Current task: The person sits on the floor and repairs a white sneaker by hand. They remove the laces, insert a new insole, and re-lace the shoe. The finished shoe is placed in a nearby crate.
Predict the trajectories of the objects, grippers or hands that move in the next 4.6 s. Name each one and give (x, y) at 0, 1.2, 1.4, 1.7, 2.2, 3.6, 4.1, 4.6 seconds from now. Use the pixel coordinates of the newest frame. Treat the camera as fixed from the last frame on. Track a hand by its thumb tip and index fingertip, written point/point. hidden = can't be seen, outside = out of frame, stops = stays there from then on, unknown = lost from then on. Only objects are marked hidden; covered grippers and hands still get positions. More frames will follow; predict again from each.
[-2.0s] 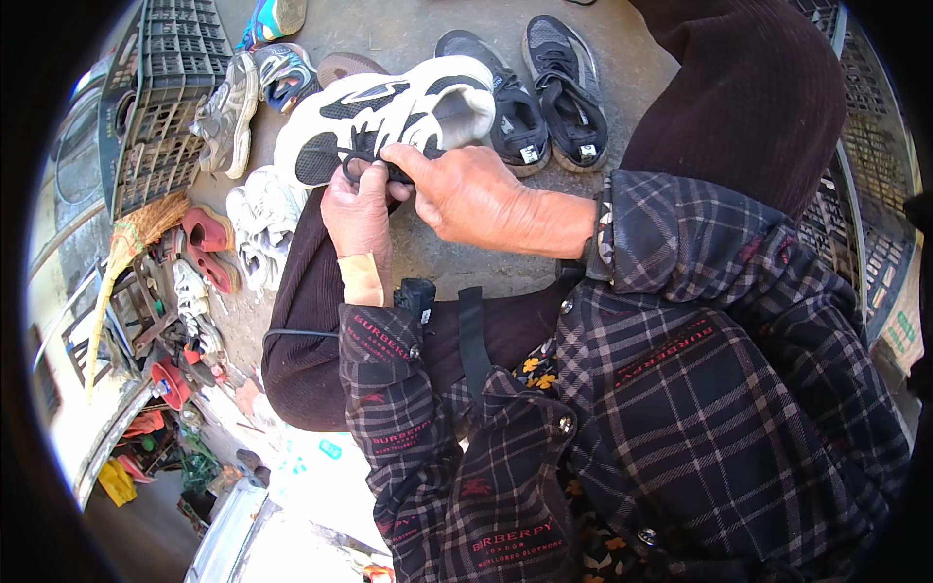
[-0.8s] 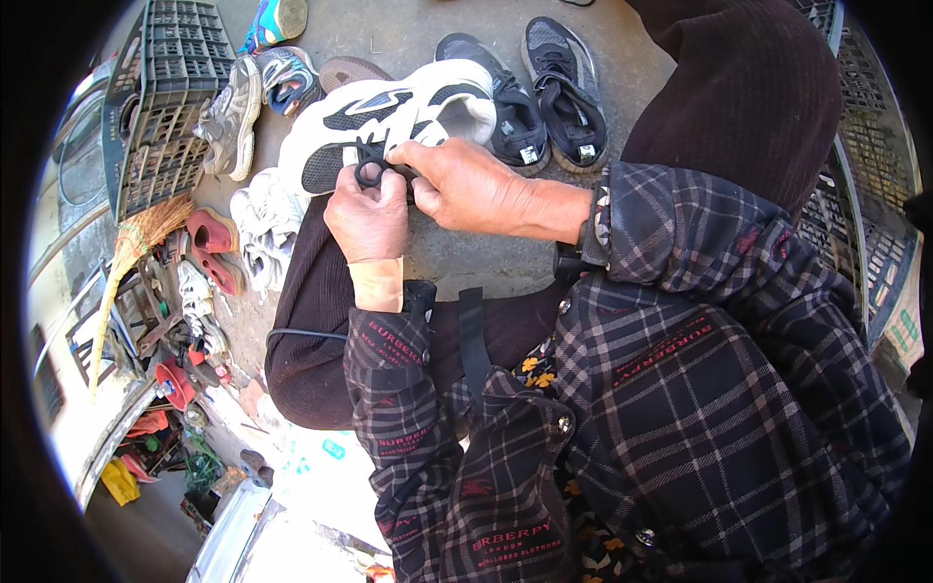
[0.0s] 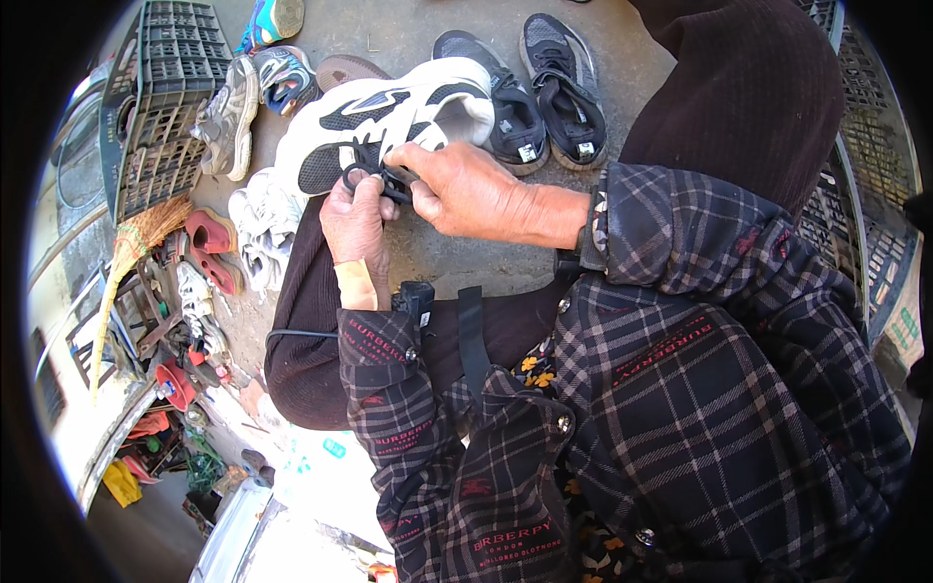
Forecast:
white and black sneaker: (386, 118) (384, 118) (383, 117) (382, 118) (368, 124) (381, 131) (375, 135) (359, 130)
black shoelace: (369, 169) (367, 168) (363, 167) (360, 169) (379, 174) (375, 155) (367, 158) (375, 151)
flat metal blade tool: hidden hidden hidden hidden (426, 160) (492, 59) (519, 100) hidden
left hand: (375, 176)/(374, 178) (368, 176)/(369, 184) (376, 174)/(370, 180) (369, 178)/(362, 183) (366, 181)/(373, 169) (359, 161)/(363, 164) (354, 167)/(364, 152) (362, 164)/(364, 145)
right hand: (420, 193)/(403, 165) (414, 195)/(396, 166) (411, 191)/(391, 163) (414, 194)/(390, 170) (420, 139)/(389, 121) (498, 49)/(492, 52) (512, 65)/(513, 56) (400, 143)/(390, 125)

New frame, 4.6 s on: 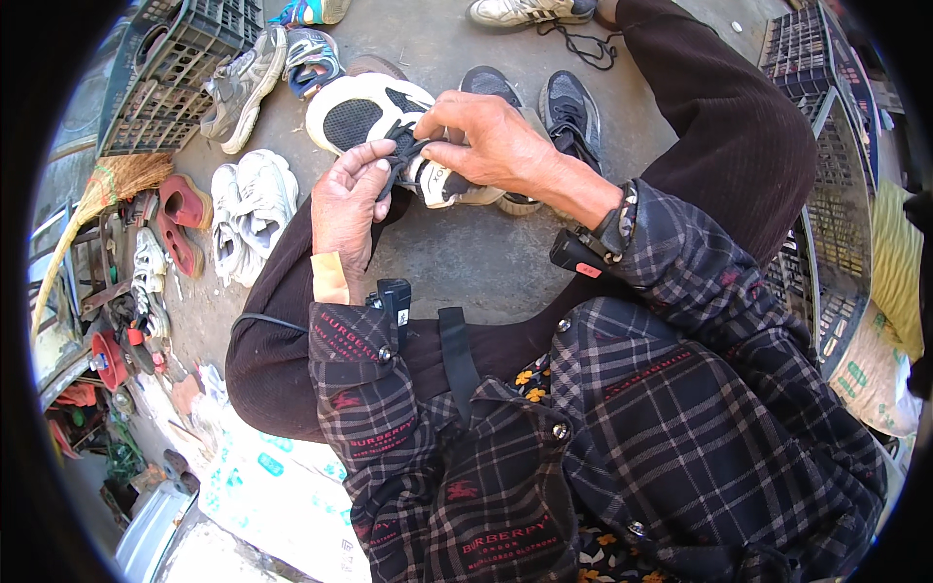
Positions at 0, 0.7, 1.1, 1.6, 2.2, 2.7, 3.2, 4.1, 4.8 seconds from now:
white and black sneaker: (394, 128) (401, 136) (400, 138) (399, 141) (400, 140) (397, 150) (394, 158) (406, 157) (409, 153)
black shoelace: (402, 153) (411, 155) (407, 157) (402, 161) (408, 159) (418, 172) (401, 177) (410, 155) (415, 129)
left hand: (386, 163)/(390, 145) (393, 163)/(399, 150) (378, 155)/(392, 158) (356, 156)/(385, 169) (352, 174)/(379, 177) (339, 185)/(353, 208) (322, 185)/(335, 203) (381, 200)/(365, 188) (412, 172)/(403, 176)
right hand: (431, 151)/(426, 132) (439, 124)/(440, 121) (438, 125)/(439, 122) (435, 136)/(434, 129) (437, 158)/(415, 125) (454, 149)/(403, 148) (427, 171)/(417, 157) (442, 108)/(430, 112) (523, 37)/(513, 29)

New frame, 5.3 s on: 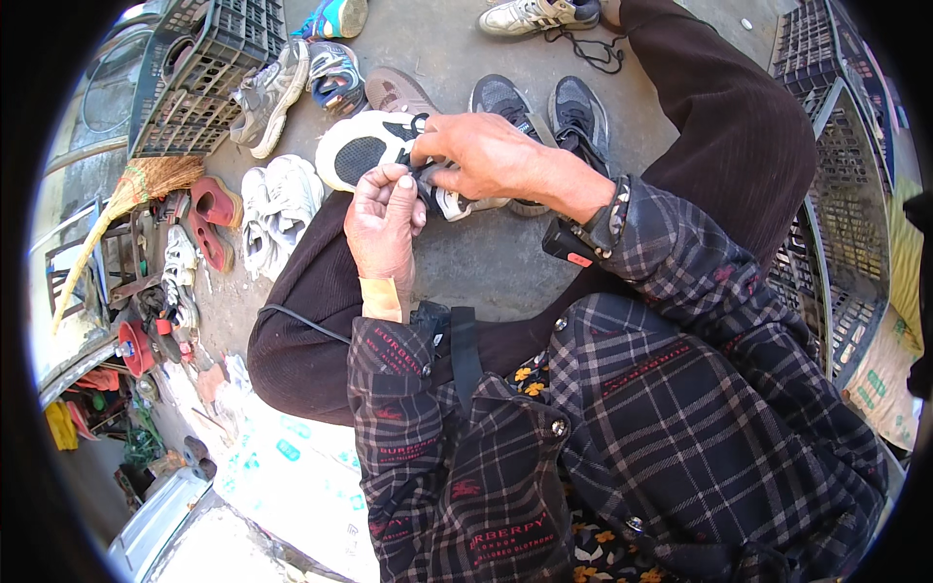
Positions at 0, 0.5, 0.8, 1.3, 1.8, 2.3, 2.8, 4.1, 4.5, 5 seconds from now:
white and black sneaker: (401, 157) (409, 158) (417, 154) (408, 147) (416, 109) (412, 151) (433, 142) (469, 137) (458, 137) (469, 131)
black shoelace: (420, 166) (400, 175) (401, 159) (402, 149) (417, 113) (425, 150) (432, 148) (461, 154) (453, 151) (463, 146)
left hand: (407, 177)/(403, 172) (285, 255)/(291, 249) (218, 317)/(214, 311) (498, 189)/(474, 161) (466, 156)/(457, 137) (420, 175)/(411, 156) (427, 182)/(424, 157) (481, 198)/(470, 177) (495, 195)/(492, 175) (500, 173)/(490, 151)
right hand: (437, 175)/(423, 161) (476, 90)/(468, 100) (500, 85)/(489, 88) (488, 138)/(488, 120) (487, 171)/(506, 159) (491, 182)/(495, 176) (484, 178)/(487, 173) (484, 183)/(498, 196) (483, 176)/(500, 196) (490, 176)/(500, 194)

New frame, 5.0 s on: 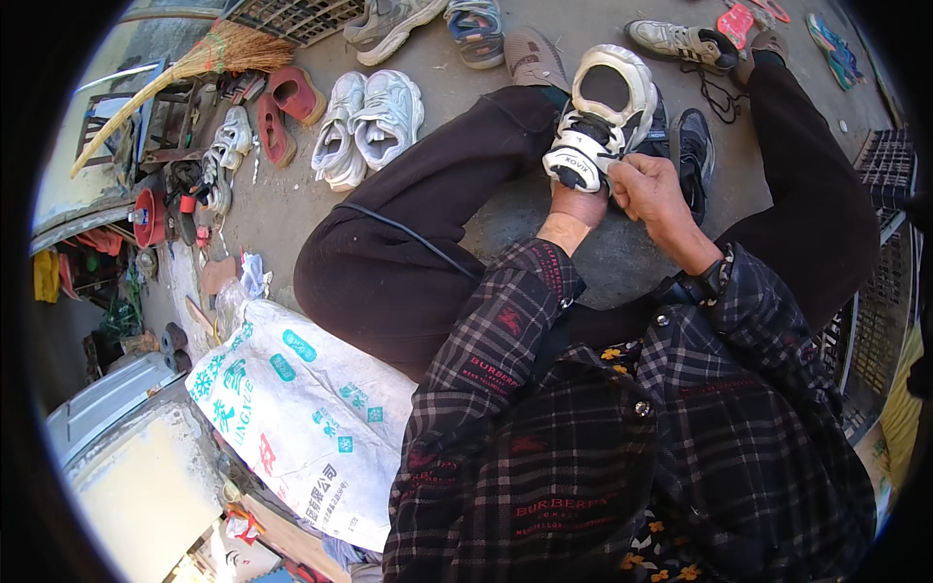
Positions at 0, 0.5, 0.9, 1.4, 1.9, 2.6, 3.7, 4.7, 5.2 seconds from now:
white and black sneaker: (601, 120) (610, 119) (602, 152) (610, 142) (606, 139) (610, 140) (605, 138) (617, 137) (606, 169)
black shoelace: (590, 131) (597, 125) (602, 149) (593, 137) (596, 135) (599, 133) hidden hidden hidden
left hand: (609, 171)/(606, 147) (610, 169)/(602, 145) (605, 179)/(596, 158) (600, 165)/(599, 156) (570, 144)/(582, 143) (561, 141)/(575, 142) (579, 150)/(585, 144) (590, 137)/(592, 146) (586, 136)/(577, 146)
right hand: (613, 168)/(616, 189) (611, 153)/(623, 185) (607, 93)/(613, 119) (604, 123)/(595, 114) (619, 127)/(615, 123) (702, 42)/(686, 31) (602, 127)/(596, 126) (599, 127)/(594, 128) (604, 141)/(601, 153)

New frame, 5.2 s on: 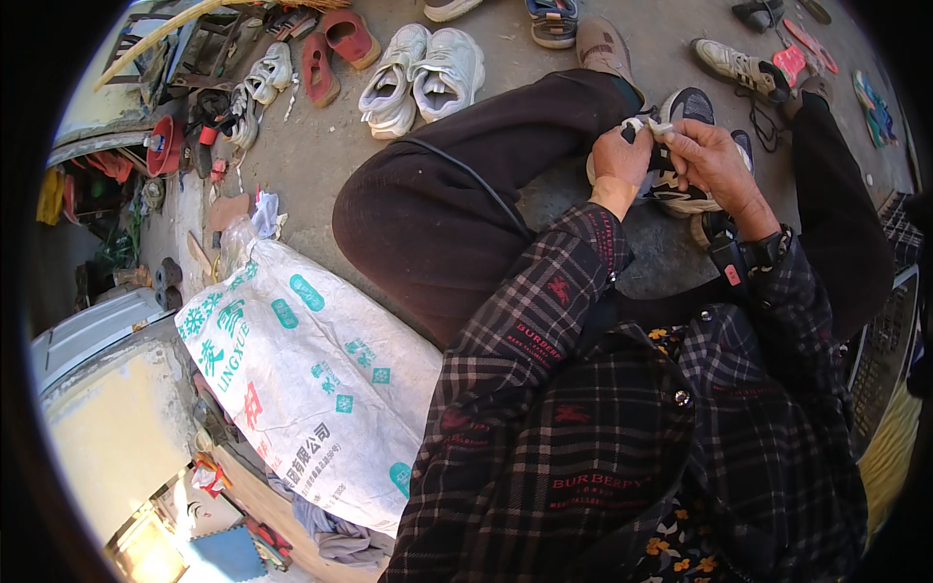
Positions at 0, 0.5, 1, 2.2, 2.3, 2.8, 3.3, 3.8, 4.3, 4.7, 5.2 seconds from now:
white and black sneaker: (660, 163) (675, 185) (675, 192) (656, 176) (659, 173) (654, 162) (653, 170) (660, 155) (664, 144) (651, 145) (643, 151)
black shoelace: hidden hidden (658, 175) (669, 186) (666, 190) (654, 163) (649, 192) (641, 153) (645, 150) (649, 148) (663, 199)
left hand: (644, 130)/(632, 138) (662, 138)/(656, 125) (649, 133)/(638, 129) (609, 114)/(603, 120) (603, 107)/(598, 115) (620, 107)/(615, 109) (629, 110)/(624, 111) (575, 94)/(584, 99) (605, 100)/(607, 104) (568, 98)/(575, 98) (562, 98)/(568, 98)
right hand: (669, 135)/(662, 147) (680, 142)/(680, 155) (673, 151)/(666, 157) (687, 220)/(680, 212) (702, 276)/(688, 265) (708, 174)/(701, 162) (644, 151)/(649, 148) (652, 188)/(658, 187) (633, 143)/(638, 148) (670, 184)/(669, 179) (730, 266)/(717, 265)

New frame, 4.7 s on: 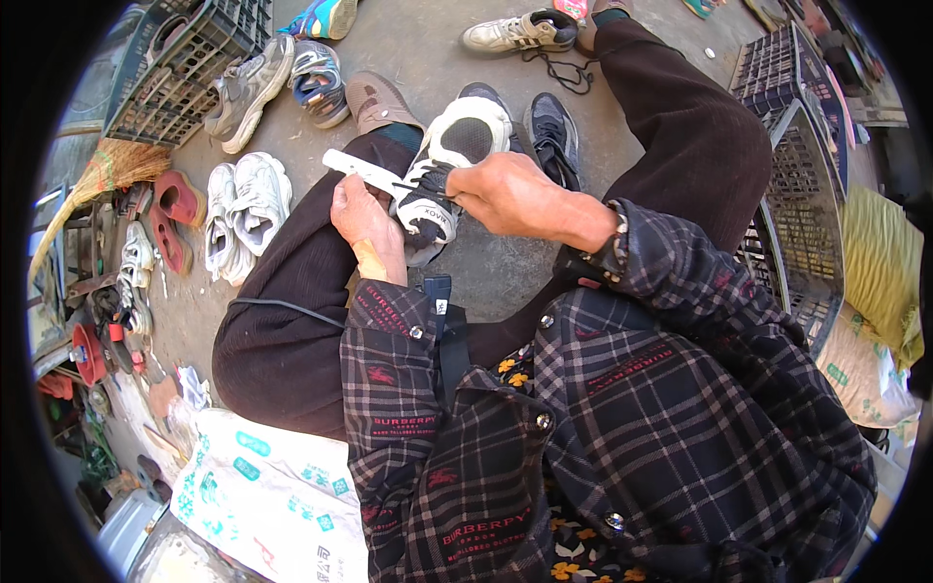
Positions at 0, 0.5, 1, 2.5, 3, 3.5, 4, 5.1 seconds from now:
black shoelace: (432, 184) (474, 219) (445, 196) (459, 227) (459, 227) (459, 230) (456, 228) (431, 189)
left hand: (352, 174)/(361, 168) (348, 178)/(355, 172) (350, 176)/(355, 169) (410, 191)/(410, 184) (413, 189)/(410, 182) (385, 177)/(411, 188) (384, 175)/(411, 186) (375, 183)/(406, 185)
right hand: (468, 204)/(466, 199) (574, 240)/(560, 246) (468, 195)/(466, 189) (446, 188)/(438, 181) (389, 189)/(382, 180) (434, 173)/(429, 171) (449, 182)/(452, 174) (448, 199)/(452, 195)

